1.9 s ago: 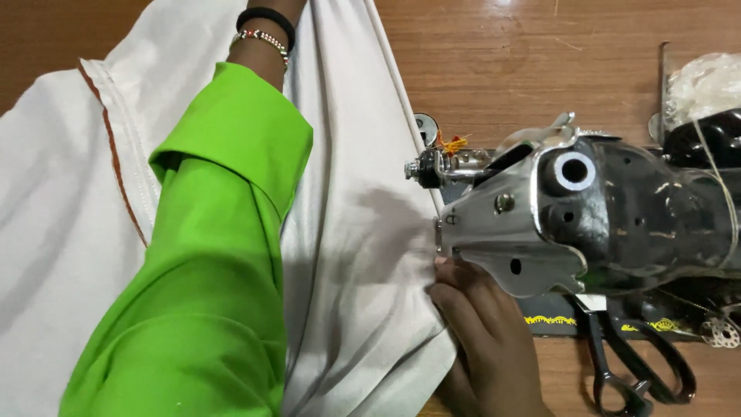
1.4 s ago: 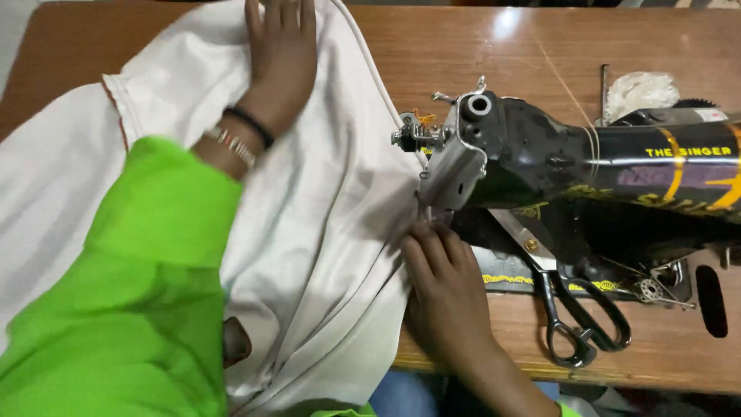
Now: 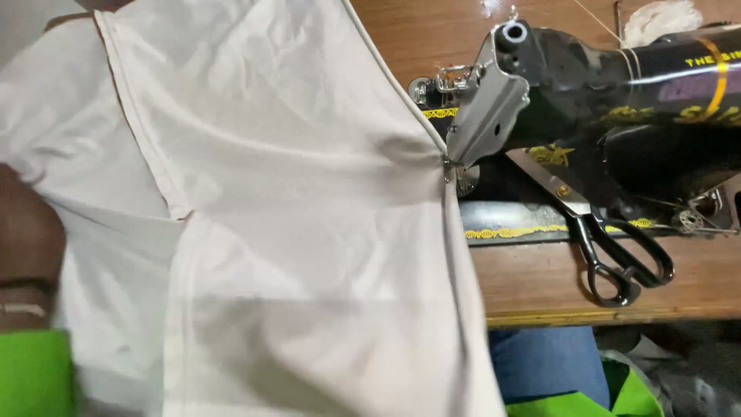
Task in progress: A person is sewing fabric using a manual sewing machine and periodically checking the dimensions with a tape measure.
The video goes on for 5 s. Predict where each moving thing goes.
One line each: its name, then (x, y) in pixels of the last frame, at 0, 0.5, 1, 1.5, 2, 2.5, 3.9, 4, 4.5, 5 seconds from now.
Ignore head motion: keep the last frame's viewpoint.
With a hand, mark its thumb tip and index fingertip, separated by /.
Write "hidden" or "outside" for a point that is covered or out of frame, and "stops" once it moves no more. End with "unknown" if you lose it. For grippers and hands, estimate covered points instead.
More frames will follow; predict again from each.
white fabric with piping and brown trim: hidden (305, 181) (254, 232) (264, 294) (247, 278) (255, 320) (252, 325) (252, 325) (248, 329) (241, 339)

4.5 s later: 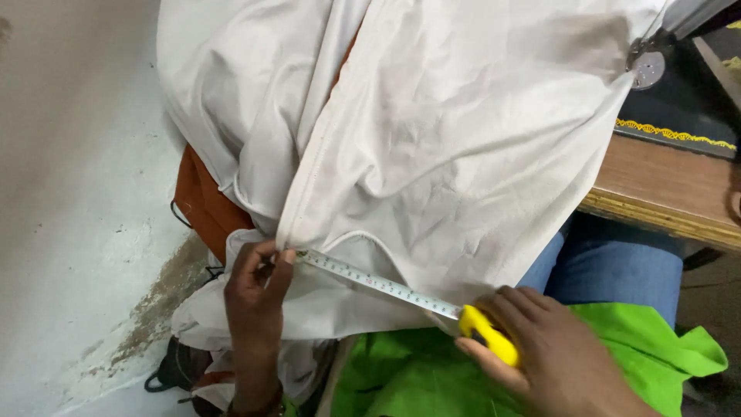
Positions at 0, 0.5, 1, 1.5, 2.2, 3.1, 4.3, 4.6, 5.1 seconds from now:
white fabric with piping and brown trim: (388, 151) (388, 149) (376, 153) (375, 158) (380, 152) (385, 146) (382, 140) stops
yellow tape measure: (489, 336) (538, 356) (498, 372) (512, 371) (499, 374) (497, 382) stops
left hand: (290, 254)/(290, 252) (249, 238)/(243, 227) (126, 196)/(121, 197) (166, 194)/(159, 186) (163, 183)/(157, 177) (206, 175)/(209, 173) (519, 199)/(528, 124) (490, 211)/(505, 172) (283, 202)/(295, 200)
right hand: (457, 347)/(470, 312) (485, 316)/(470, 316) (458, 331)/(451, 314) (452, 339)/(437, 290) (441, 333)/(426, 292) (448, 327)/(443, 336) (457, 329)/(469, 354) stops

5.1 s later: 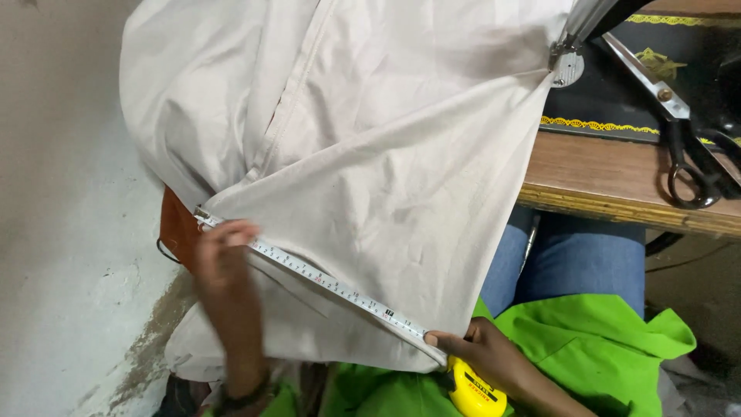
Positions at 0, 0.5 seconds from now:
white fabric with piping and brown trim: (336, 162) (362, 172)
left hand: (234, 235)/(251, 230) (270, 306)/(274, 311)
right hand: (426, 337)/(438, 361) (432, 337)/(468, 363)

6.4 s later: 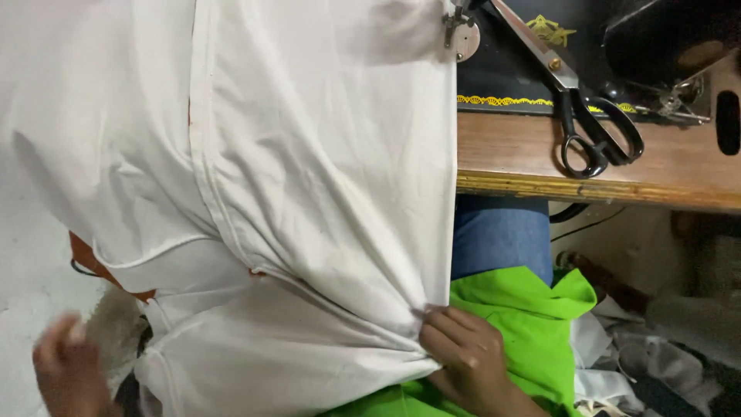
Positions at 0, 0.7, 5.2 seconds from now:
white fabric with piping and brown trim: (261, 174) (270, 122) (361, 26)
right hand: (416, 343)/(426, 343) (439, 338)/(443, 361) (445, 100)/(447, 100)

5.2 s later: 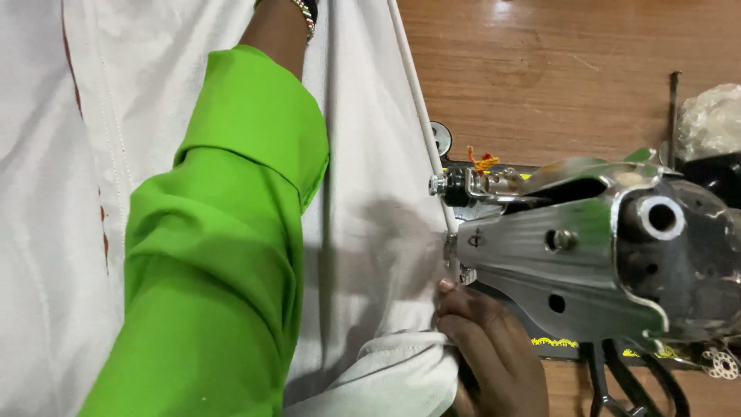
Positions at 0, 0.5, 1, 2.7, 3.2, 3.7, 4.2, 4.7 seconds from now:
white fabric with piping and brown trim: (324, 220) (323, 218) (259, 250) (239, 211) (153, 288) (155, 386) (173, 366) (207, 361)
right hand: (438, 349)/(438, 330) (438, 342)/(434, 308) (441, 326)/(434, 292) unknown

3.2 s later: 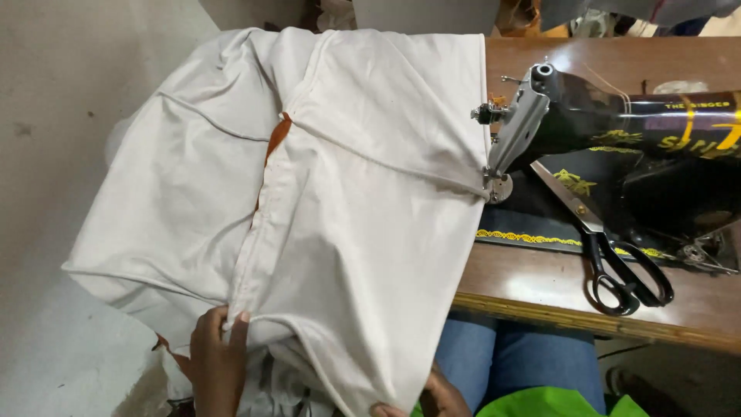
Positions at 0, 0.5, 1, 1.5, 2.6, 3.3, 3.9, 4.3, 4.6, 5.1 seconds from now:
white fabric with piping and brown trim: (301, 203) (304, 244) (309, 245) (323, 255) (313, 277) (315, 273) (311, 275) (312, 272) (302, 265) (298, 268)
yellow tape measure: hidden hidden hidden outside (311, 384) (270, 387) (282, 405) outside outside outside
left hand: (243, 314)/(239, 316) (102, 350)/(94, 352) (118, 361)/(115, 365) (204, 354)/(214, 352) (245, 383)/(251, 363) (237, 387)/(244, 369) (242, 381)/(243, 373) (184, 372)/(185, 360) (169, 369)/(169, 359) (106, 371)/(101, 355)
right hand: (378, 408)/(397, 353) outside outside outside (300, 407)/(312, 362) (270, 407)/(269, 364) outside/(272, 361) outside outside outside

